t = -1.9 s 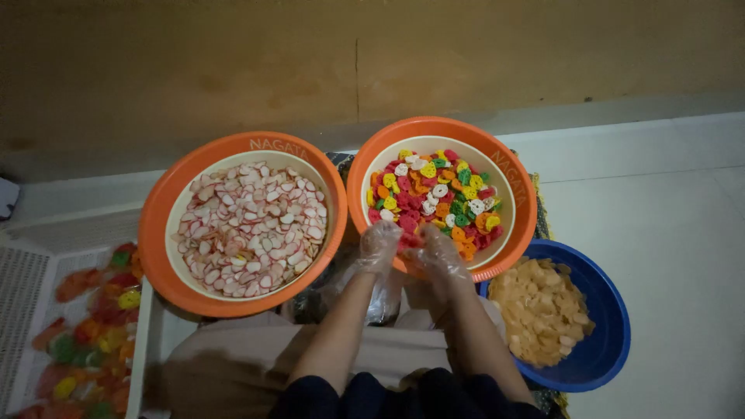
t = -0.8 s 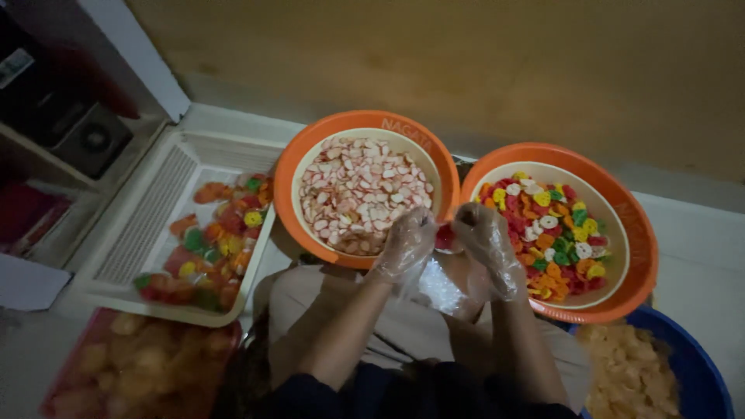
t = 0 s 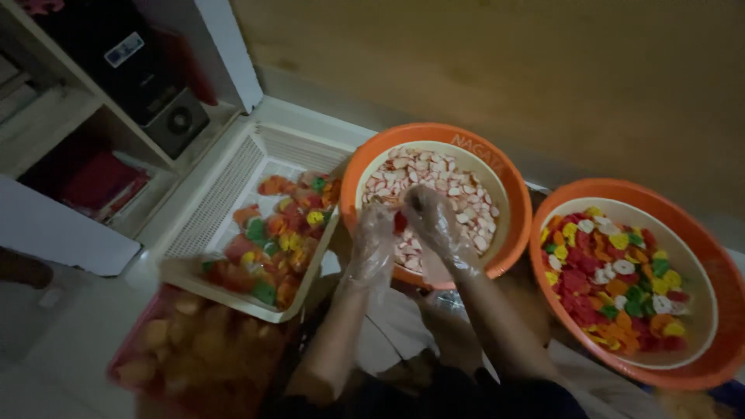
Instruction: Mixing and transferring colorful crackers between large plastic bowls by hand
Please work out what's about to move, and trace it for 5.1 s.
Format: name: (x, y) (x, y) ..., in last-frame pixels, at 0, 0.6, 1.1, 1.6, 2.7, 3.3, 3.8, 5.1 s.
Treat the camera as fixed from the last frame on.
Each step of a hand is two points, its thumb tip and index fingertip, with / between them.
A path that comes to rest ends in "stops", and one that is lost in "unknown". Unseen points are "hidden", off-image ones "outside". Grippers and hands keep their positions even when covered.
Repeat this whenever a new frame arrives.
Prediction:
small clear bag of colorful crackers: (399, 221) (311, 161) (307, 161) (304, 168) (304, 184) stops
left hand: (358, 205)/(378, 217) (303, 161)/(302, 160) (307, 159)/(304, 157) (330, 181)/(323, 176) (449, 255)/(450, 243) (454, 257)/(454, 248) (460, 260)/(461, 250) (469, 263)/(466, 257)
right hand: (405, 207)/(406, 198) (319, 157)/(317, 152) (334, 170)/(334, 166) (371, 189)/(364, 180) (509, 298)/(504, 291) (486, 297)/(490, 300) (497, 311)/(493, 292) (458, 313)/(463, 296)

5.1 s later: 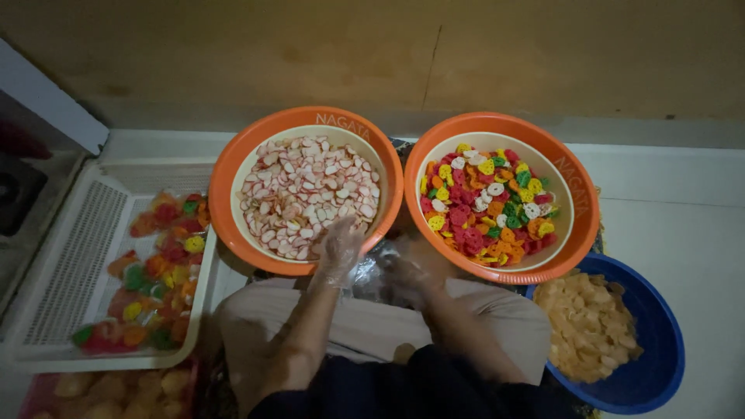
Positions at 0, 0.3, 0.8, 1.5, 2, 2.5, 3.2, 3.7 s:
small clear plastic bag: hidden (372, 262) (437, 231) (472, 212) (473, 218) (461, 222) (463, 225) (457, 225)
left hand: (363, 230)/(358, 225) (375, 240)/(362, 227) (429, 220)/(427, 215) (471, 202)/(458, 182) (464, 209)/(476, 191) (448, 208)/(449, 203) (454, 226)/(456, 216) (462, 226)/(459, 215)
right hand: (380, 278)/(382, 260) (378, 276)/(381, 266) (444, 226)/(447, 227) (488, 215)/(490, 217) (465, 221)/(473, 218) (467, 208)/(468, 220) (473, 209)/(473, 214) (460, 225)/(462, 217)

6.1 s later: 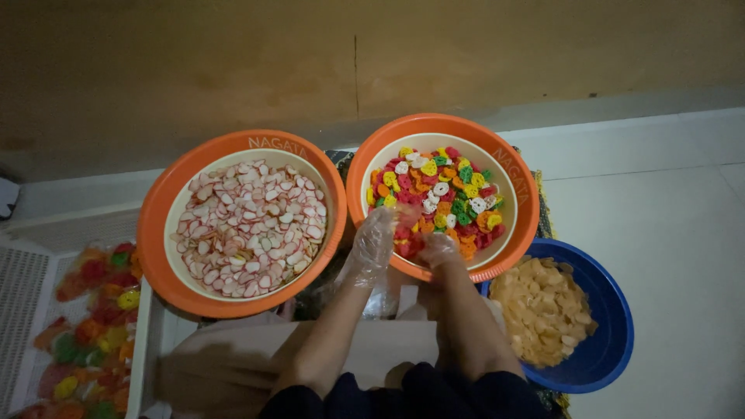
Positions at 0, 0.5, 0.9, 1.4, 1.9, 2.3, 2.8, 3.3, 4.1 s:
small clear plastic bag: (403, 221) (406, 226) (409, 235) (410, 237) (408, 229) stops
left hand: (384, 215)/(381, 222) (385, 211)/(377, 210) (397, 211)/(411, 217) (392, 224)/(385, 225) (394, 222)/(386, 221) (393, 210)/(385, 208) (398, 221)/(399, 225) (375, 216)/(374, 216) (394, 218)/(392, 209)
right hand: (425, 249)/(427, 236) (428, 215)/(427, 220) (421, 218)/(413, 213) (409, 228)/(413, 220) (433, 219)/(434, 220) (405, 236)/(408, 240) (418, 217)/(429, 206) (418, 220)/(420, 208) (427, 244)/(425, 245)

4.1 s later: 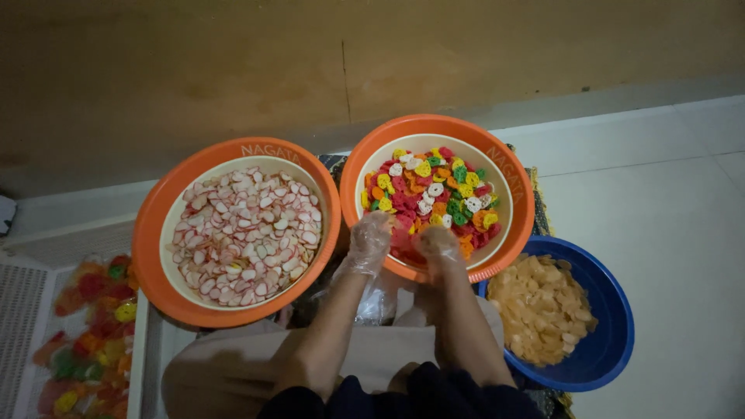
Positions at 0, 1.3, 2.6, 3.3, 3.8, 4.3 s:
left hand: (388, 218)/(387, 209) (387, 217)/(389, 211) (393, 228)/(399, 225) (393, 222)/(394, 217) stops
right hand: (422, 243)/(421, 245) (408, 259)/(405, 253) (397, 231)/(400, 221) (419, 230)/(421, 236) (423, 238)/(422, 239) (403, 232)/(406, 227)

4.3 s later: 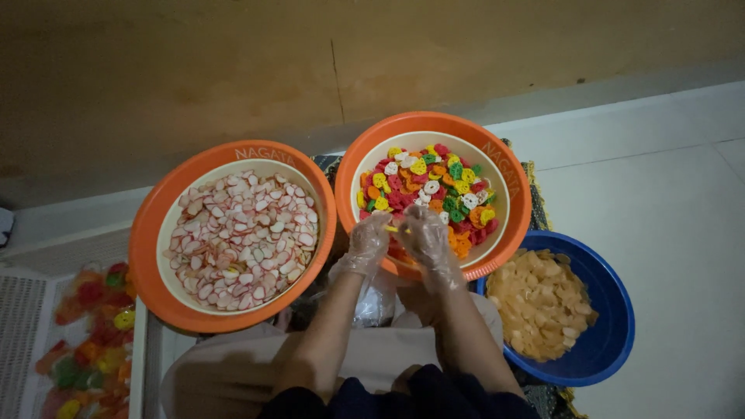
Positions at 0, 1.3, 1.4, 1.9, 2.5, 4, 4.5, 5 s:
left hand: (384, 223)/(390, 213) (386, 225)/(391, 215) (383, 227)/(387, 215) (389, 221)/(390, 215) (389, 218)/(389, 213) (379, 214)/(374, 217) stops
right hand: (400, 232)/(403, 226) (442, 235)/(444, 242) (440, 228)/(441, 235) (396, 230)/(395, 224) (404, 228)/(395, 221) (416, 208)/(417, 214) (400, 218)/(394, 218) (465, 215)/(470, 213)

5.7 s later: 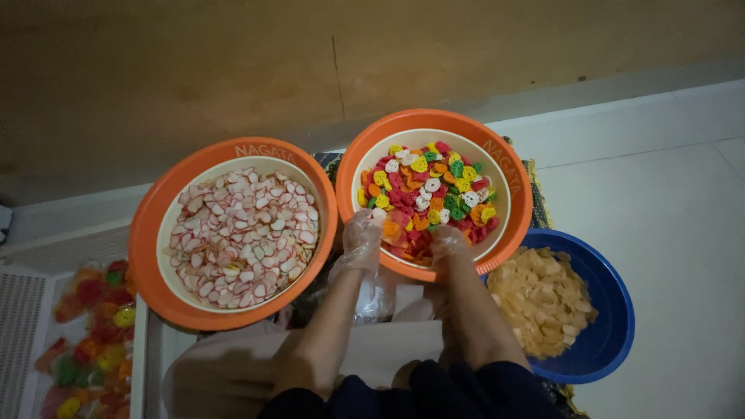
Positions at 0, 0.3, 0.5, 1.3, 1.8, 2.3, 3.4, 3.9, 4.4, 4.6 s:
right hand: (437, 245)/(437, 243) (411, 214)/(413, 205) (392, 226)/(396, 220) (380, 233)/(386, 232) (387, 234)/(390, 227) (424, 233)/(428, 228) (416, 222)/(419, 218) (392, 236)/(399, 241) (419, 220)/(425, 226) (396, 263)/(399, 258)

